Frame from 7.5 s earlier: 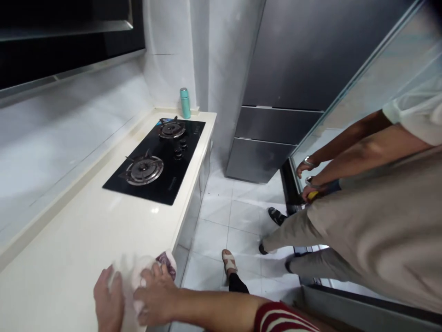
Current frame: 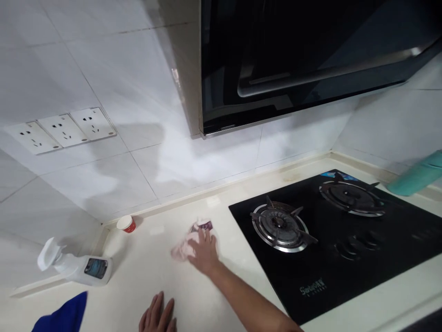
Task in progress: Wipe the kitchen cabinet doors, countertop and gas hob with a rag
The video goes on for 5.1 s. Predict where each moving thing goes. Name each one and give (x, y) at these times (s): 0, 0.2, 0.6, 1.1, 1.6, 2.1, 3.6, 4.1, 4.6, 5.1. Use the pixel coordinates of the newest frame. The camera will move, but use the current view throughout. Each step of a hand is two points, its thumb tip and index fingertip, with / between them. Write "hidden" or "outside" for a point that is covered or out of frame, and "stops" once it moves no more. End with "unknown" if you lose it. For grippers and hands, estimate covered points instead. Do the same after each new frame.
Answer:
pale pink rag with purple patch: (194, 240) (206, 289) (231, 271) (189, 215) (167, 242) (207, 248) outside (107, 323) outside outside
right hand: (190, 261)/(191, 243) (212, 322)/(205, 296) (229, 286)/(230, 263) (181, 222)/(186, 212) (167, 253)/(166, 238) (205, 266)/(206, 249) (242, 326)/(251, 309) stops

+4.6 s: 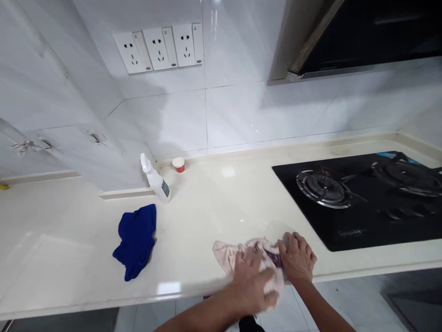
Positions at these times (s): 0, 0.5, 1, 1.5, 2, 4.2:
pale pink rag with purple patch: (250, 263) (156, 290) (186, 280) (253, 274) (244, 260) (288, 259)
left hand: (273, 291)/(268, 267) (165, 313)/(166, 285) (192, 309)/(201, 284) (266, 310)/(276, 288) (233, 243)/(237, 246) (245, 239)/(242, 230)
right hand: (282, 241)/(287, 235) (283, 243)/(288, 236) (283, 242)/(288, 235) (285, 240)/(287, 233) (286, 239)/(286, 231) (283, 254)/(279, 241)

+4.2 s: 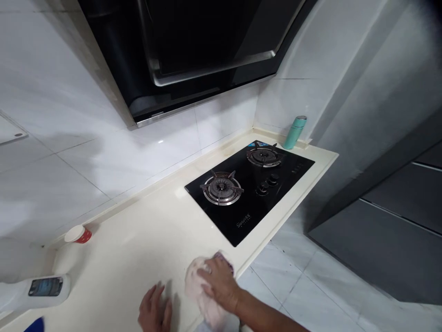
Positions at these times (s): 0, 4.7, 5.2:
pale pink rag with purple patch: (209, 286) (287, 195) (288, 173)
right hand: (205, 284)/(199, 270) (286, 190)/(285, 187) (282, 171)/(277, 169)

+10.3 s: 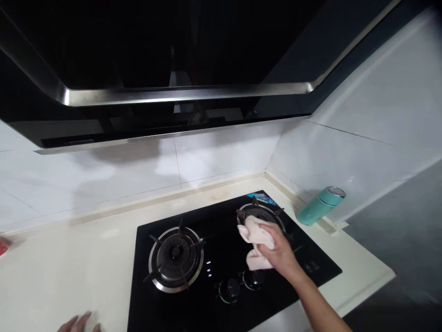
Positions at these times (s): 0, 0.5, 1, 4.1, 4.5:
pale pink rag with purple patch: (258, 242) (282, 300) outside (276, 275) (303, 264)
right hand: (260, 244)/(257, 229) (273, 295)/(277, 280) outside (274, 274)/(273, 259) (231, 237)/(228, 211)

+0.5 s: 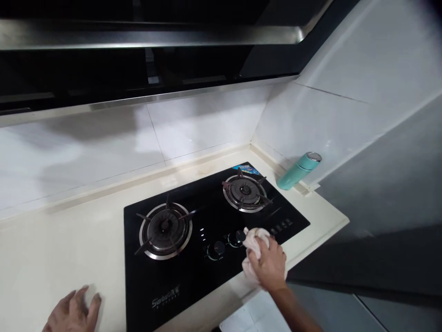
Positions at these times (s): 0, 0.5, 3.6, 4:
pale pink rag with purple patch: (260, 253) (225, 325) (256, 234) (278, 223)
right hand: (253, 250)/(256, 238) (229, 316)/(224, 302) (254, 234)/(254, 222) (213, 208)/(211, 184)

